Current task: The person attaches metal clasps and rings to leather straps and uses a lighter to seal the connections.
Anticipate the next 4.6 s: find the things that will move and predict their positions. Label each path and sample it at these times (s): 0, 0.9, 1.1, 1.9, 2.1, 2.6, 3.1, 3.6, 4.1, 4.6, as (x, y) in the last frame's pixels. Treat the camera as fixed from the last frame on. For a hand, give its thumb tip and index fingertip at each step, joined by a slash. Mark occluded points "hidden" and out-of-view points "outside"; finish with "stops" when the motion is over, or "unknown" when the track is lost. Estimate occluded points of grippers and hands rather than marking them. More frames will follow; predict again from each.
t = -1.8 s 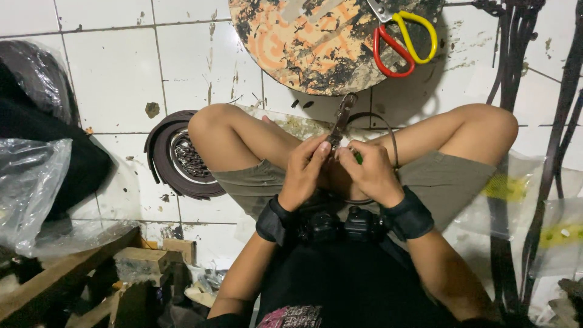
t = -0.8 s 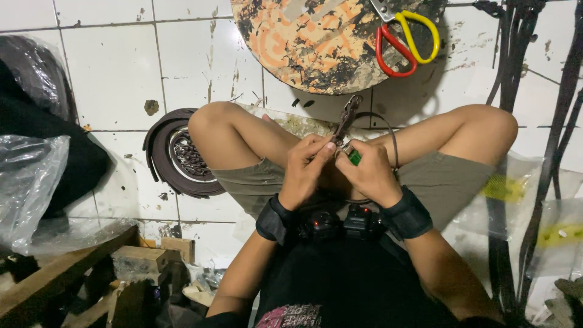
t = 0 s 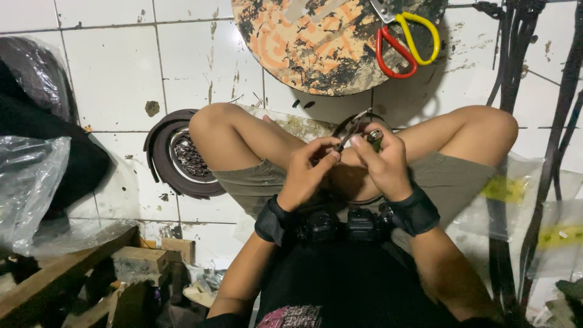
green lighter: (374, 139) hidden hidden (388, 162) (422, 154) (446, 137) (452, 133) (398, 161) (397, 173) (391, 176)
brown leather strap with metal clasp: (350, 133) (447, 148) (444, 154) (482, 153) (424, 148) (411, 126) (399, 118) (427, 148) stops
small leather keeper loop: (338, 148) (308, 145) (296, 136) (333, 147) (283, 135) (204, 123) (167, 113) (350, 146) (366, 162) (366, 162)
left hand: (336, 155)/(339, 145) (310, 151)/(309, 141) (300, 139)/(298, 130) (334, 157)/(333, 142) (287, 141)/(287, 129) (212, 130)/(208, 116) (178, 120)/(171, 107) (341, 151)/(345, 132) (359, 167)/(358, 146) (356, 163)/(356, 161)
right hand: (356, 140)/(357, 140) outside/(577, 185) outside (366, 164)/(372, 150) (395, 155)/(401, 150) (422, 135)/(427, 134) (427, 132)/(434, 131) (376, 162)/(376, 145) (368, 172)/(371, 151) (365, 167)/(371, 153)

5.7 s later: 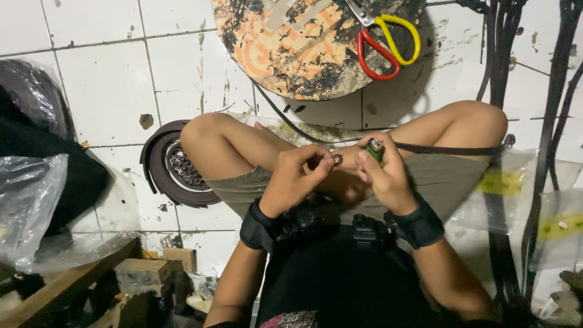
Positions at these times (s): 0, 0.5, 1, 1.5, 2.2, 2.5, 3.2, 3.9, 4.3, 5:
green lighter: (374, 150) (355, 156) (353, 166) (353, 168) (353, 163) (353, 159) (367, 159) (355, 163) (356, 162) (364, 158)
right hand: (365, 153)/(358, 145) (360, 154)/(355, 149) (359, 153)/(352, 166) (359, 154)/(352, 167) (361, 153)/(351, 163) (355, 157)/(346, 162) (356, 163)/(353, 152) (364, 146)/(352, 161) (365, 145)/(353, 162) (367, 145)/(352, 151)

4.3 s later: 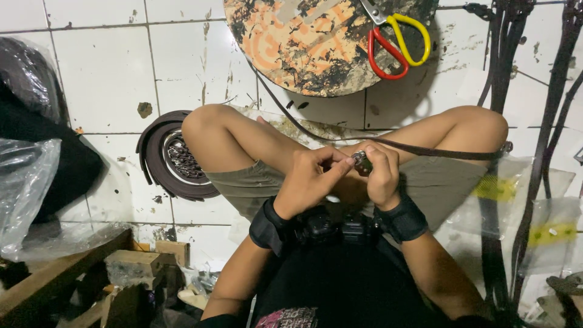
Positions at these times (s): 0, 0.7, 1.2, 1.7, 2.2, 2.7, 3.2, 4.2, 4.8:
green lighter: (363, 163) (372, 160) (372, 155) (372, 156) (372, 159) (364, 163) (363, 162) (369, 162) (361, 110)
small leather keeper loop: (353, 159) (354, 158) (348, 165) (346, 154) (344, 156) (347, 154) (348, 155) (348, 155) (310, 143)
left hand: (350, 162)/(346, 162) (346, 161)/(343, 160) (340, 165)/(340, 163) (339, 156)/(335, 156) (340, 159)/(336, 159) (344, 158)/(339, 159) (344, 160)/(341, 158) (342, 159)/(339, 159) (306, 142)/(310, 139)
right hand: (373, 147)/(359, 163) (375, 147)/(359, 153) (360, 162)/(356, 161) (353, 162)/(350, 146) (350, 162)/(349, 150) (369, 147)/(352, 158) (369, 147)/(350, 156) (350, 166)/(350, 147) (347, 119)/(348, 88)

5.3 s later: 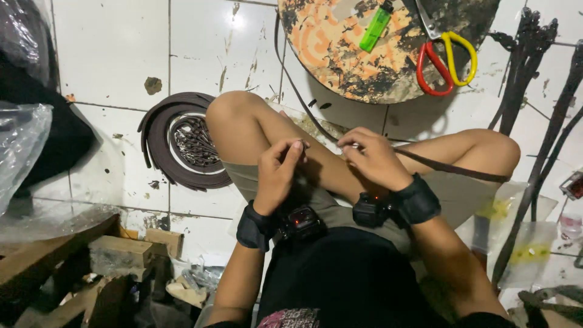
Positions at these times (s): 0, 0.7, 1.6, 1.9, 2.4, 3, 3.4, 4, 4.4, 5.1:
brown leather strap with metal clasp: (394, 150) (360, 167) (387, 143) (386, 171) (367, 190) (370, 201) (362, 207) (363, 210) (364, 209) (373, 204)
small leather keeper loop: (303, 146) hidden hidden (328, 138) (320, 143) (312, 146) (321, 150) (326, 160) (325, 157) (323, 153)
left hand: (298, 145)/(306, 148) (320, 143)/(332, 150) (360, 174)/(363, 172) (321, 141)/(332, 140) (317, 146)/(313, 142) (308, 145)/(312, 137) (317, 152)/(320, 145) (323, 154)/(324, 150) (321, 151)/(323, 151) (318, 150)/(327, 149)
right hand: (349, 144)/(347, 141) (368, 171)/(366, 161) (393, 133)/(379, 128) (387, 164)/(376, 158) (371, 180)/(378, 187) (363, 163)/(350, 166) (345, 178)/(343, 188) (343, 187)/(346, 201) (347, 186)/(348, 200) (355, 182)/(358, 199)

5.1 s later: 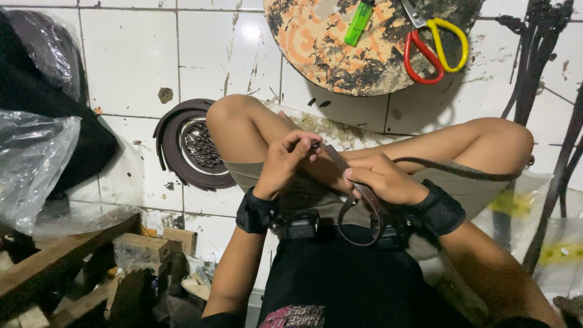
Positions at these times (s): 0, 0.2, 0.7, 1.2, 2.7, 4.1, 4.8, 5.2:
brown leather strap with metal clasp: (367, 194) (367, 196) (365, 196) (354, 194) (365, 164) (385, 134) hidden hidden
small leather keeper loop: (315, 145) (314, 146) (322, 149) (330, 155) hidden hidden hidden hidden
left hand: (309, 141)/(320, 141) (308, 141)/(317, 142) (318, 150)/(324, 145) (326, 155)/(334, 149) (353, 159)/(344, 153) (240, 96)/(229, 96) outside (184, 85)/(184, 75)
right hand: (348, 172)/(353, 189) (346, 174)/(352, 191) (342, 175)/(349, 191) (336, 166)/(334, 167) (379, 166)/(376, 164) (523, 174)/(514, 163) outside (482, 118)/(475, 113)

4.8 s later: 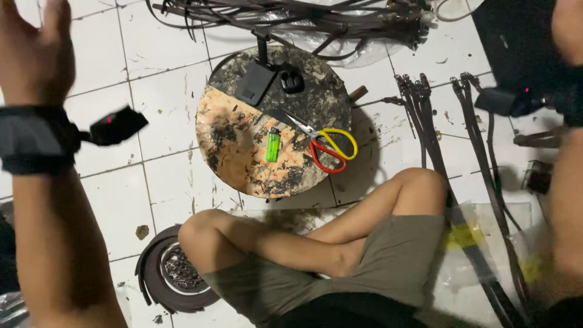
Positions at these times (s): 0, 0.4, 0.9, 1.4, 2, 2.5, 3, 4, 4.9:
coiled bundle of brown leather straps: (179, 271) (179, 271) (179, 271) (179, 271) (185, 270) (180, 270) (176, 272) (159, 269) (125, 305)
left hand: (56, 30)/(47, 17) (146, 234)/(146, 225) (163, 322)/(151, 327) (179, 294)/(164, 291) (197, 283)/(196, 271) (204, 290)/(190, 279) (202, 290)/(192, 276) (137, 299)/(138, 282) outside
right hand: (510, 57)/(510, 47) (386, 185)/(382, 182) (260, 257)/(258, 250) (262, 259)/(259, 254) (267, 255)/(265, 249) (276, 251)/(273, 246) (276, 254)/(273, 249) (273, 258)/(271, 253) (206, 304)/(203, 294)

